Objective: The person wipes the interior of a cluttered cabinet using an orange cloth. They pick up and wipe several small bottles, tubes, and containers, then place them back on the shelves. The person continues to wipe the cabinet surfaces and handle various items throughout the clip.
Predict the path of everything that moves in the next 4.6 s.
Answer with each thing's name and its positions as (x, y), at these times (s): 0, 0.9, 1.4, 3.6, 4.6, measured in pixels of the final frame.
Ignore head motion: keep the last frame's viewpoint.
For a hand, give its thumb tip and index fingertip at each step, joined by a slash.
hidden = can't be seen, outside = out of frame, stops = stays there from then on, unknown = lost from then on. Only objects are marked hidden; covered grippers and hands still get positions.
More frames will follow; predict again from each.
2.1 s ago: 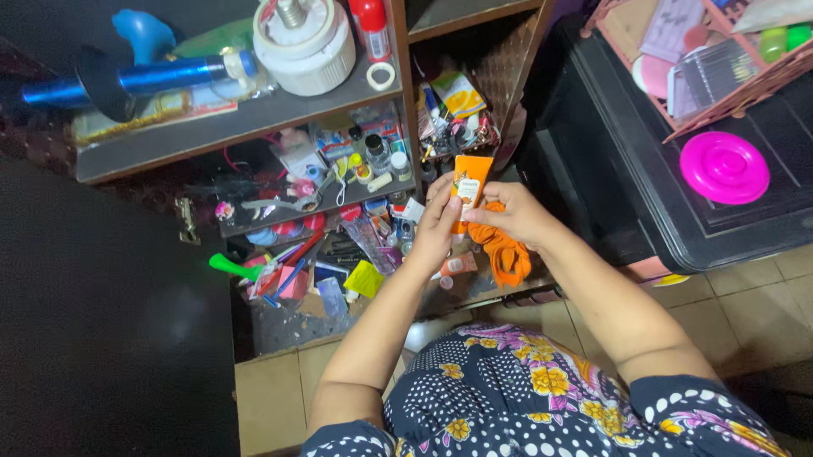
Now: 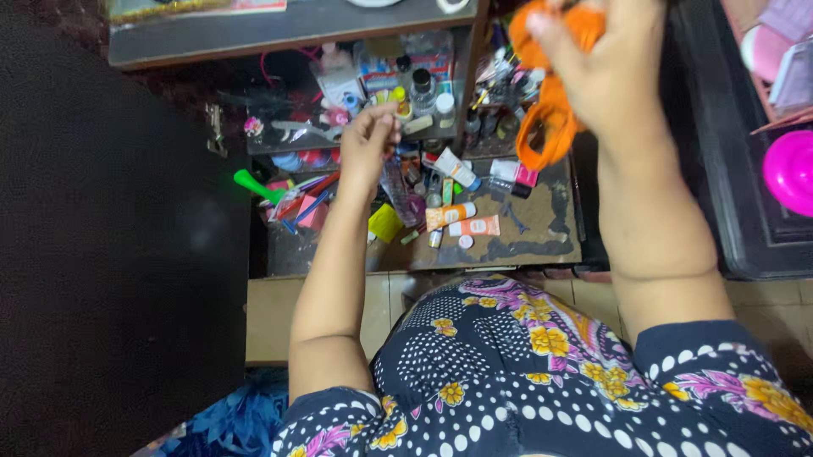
orange cloth: (549, 95) (502, 211) (470, 216) (562, 116) (497, 204)
orange patterned tube: (450, 215) (450, 215) (450, 215) (450, 215) (430, 216)
small peach-orange container: hidden (400, 155) (417, 171) hidden hidden
left hand: (388, 122)/(396, 110) (399, 169)/(392, 156) (407, 183)/(407, 160) (456, 103)/(462, 71) (376, 218)/(378, 209)
right hand: (531, 50)/(544, 12) (481, 185)/(487, 160) (443, 188)/(438, 156) (570, 50)/(567, 39) (446, 220)/(442, 205)

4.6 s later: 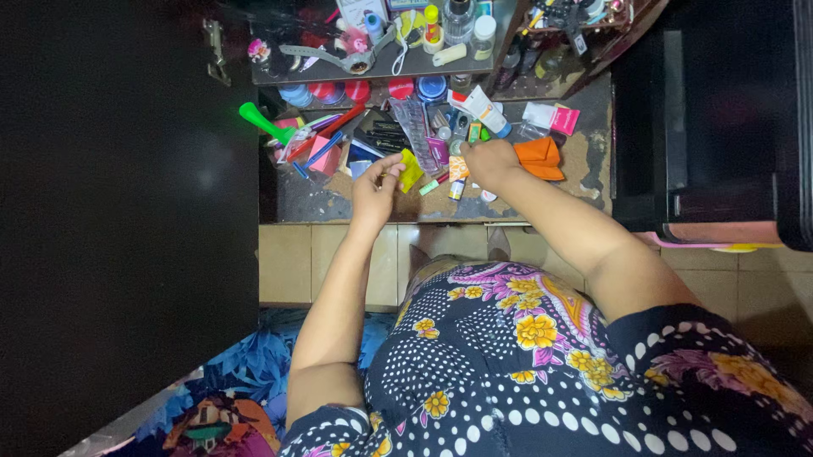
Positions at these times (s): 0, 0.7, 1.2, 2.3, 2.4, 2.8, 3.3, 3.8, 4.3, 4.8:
orange cloth: (539, 159) (537, 156) (554, 192) outside outside outside (734, 77) (600, 172) (559, 146) (534, 144)
orange patterned tube: (459, 168) (471, 147) (522, 118) hidden hidden hidden hidden hidden hidden hidden
left hand: (396, 170)/(400, 158) (407, 164)/(409, 152) (510, 160)/(509, 124) outside outside outside (547, 49)/outside (463, 138)/(470, 117) (434, 169)/(438, 154) (415, 177)/(417, 163)
right hand: (476, 173)/(473, 155) (475, 167)/(481, 143) (519, 139)/(519, 121) outside outside outside outside (575, 129)/(575, 119) (498, 141)/(505, 119) (495, 134)/(502, 110)

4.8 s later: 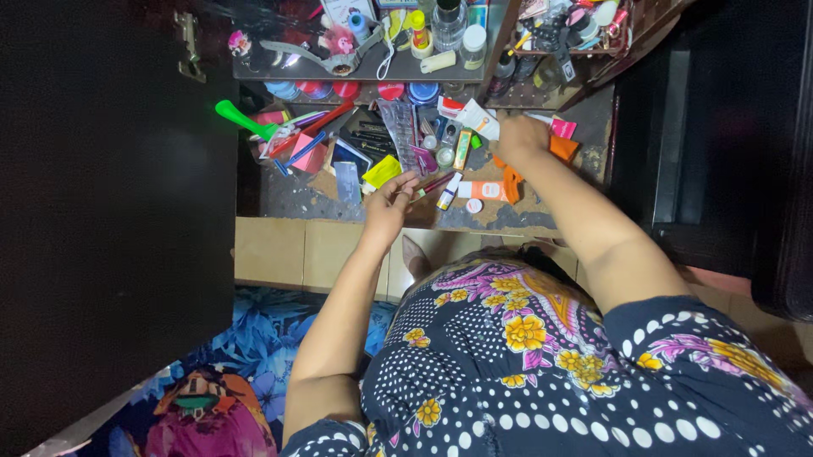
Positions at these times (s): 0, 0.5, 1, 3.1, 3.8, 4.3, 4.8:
orange cloth: (533, 161) (527, 169) (546, 190) (597, 181) stops
white tube with blue cap: (479, 121) (485, 121) (517, 147) hidden hidden hidden hidden
left hand: (409, 189)/(413, 174) (450, 194)/(454, 173) (511, 182)/(498, 148) outside outside outside (473, 136)/(484, 99)
right hand: (494, 146)/(503, 122) (499, 137)/(504, 122) (532, 148)/(541, 132) unknown

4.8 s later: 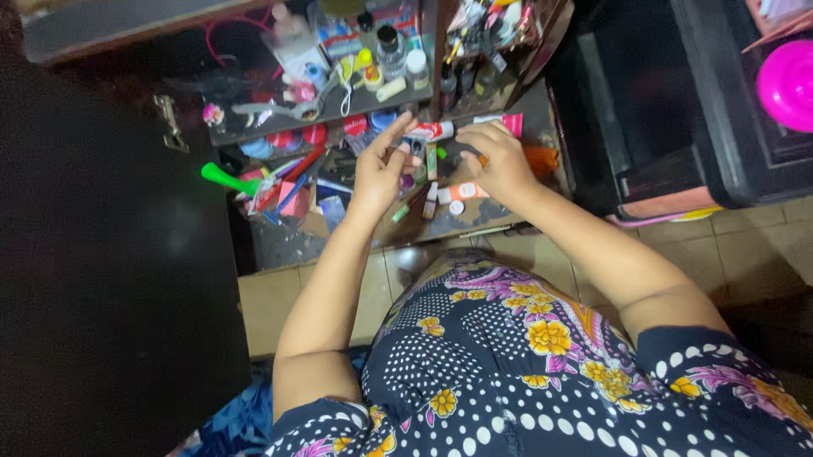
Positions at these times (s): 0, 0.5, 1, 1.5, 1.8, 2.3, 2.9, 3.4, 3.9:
clear square bottle with black cap: (411, 139) (411, 139) (411, 139) (411, 139) (411, 139) (413, 154) (420, 155) (449, 123) (546, 17)
left hand: (405, 149)/(406, 117) (382, 203)/(383, 181) (384, 219)/(386, 199) (383, 224)/(386, 205) (386, 222)/(390, 204) (371, 227)/(373, 211) (405, 204)/(396, 175) (450, 137)/(450, 106) (484, 75)/(479, 5)
right hand: (466, 155)/(463, 140) (460, 208)/(452, 196) (447, 194)/(441, 182) (452, 190)/(450, 178) (454, 185)/(450, 171) (427, 155)/(419, 147) (441, 150)/(437, 143) (482, 111)/(479, 78) (530, 36)/outside

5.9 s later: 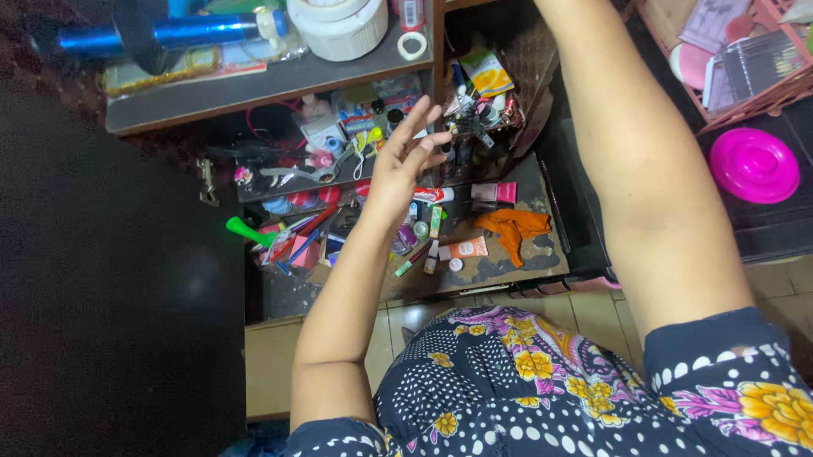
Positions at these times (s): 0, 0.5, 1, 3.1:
left hand: (430, 145)/(425, 100) (407, 163)/(402, 124) (391, 171)/(386, 136) (421, 174)/(422, 137)

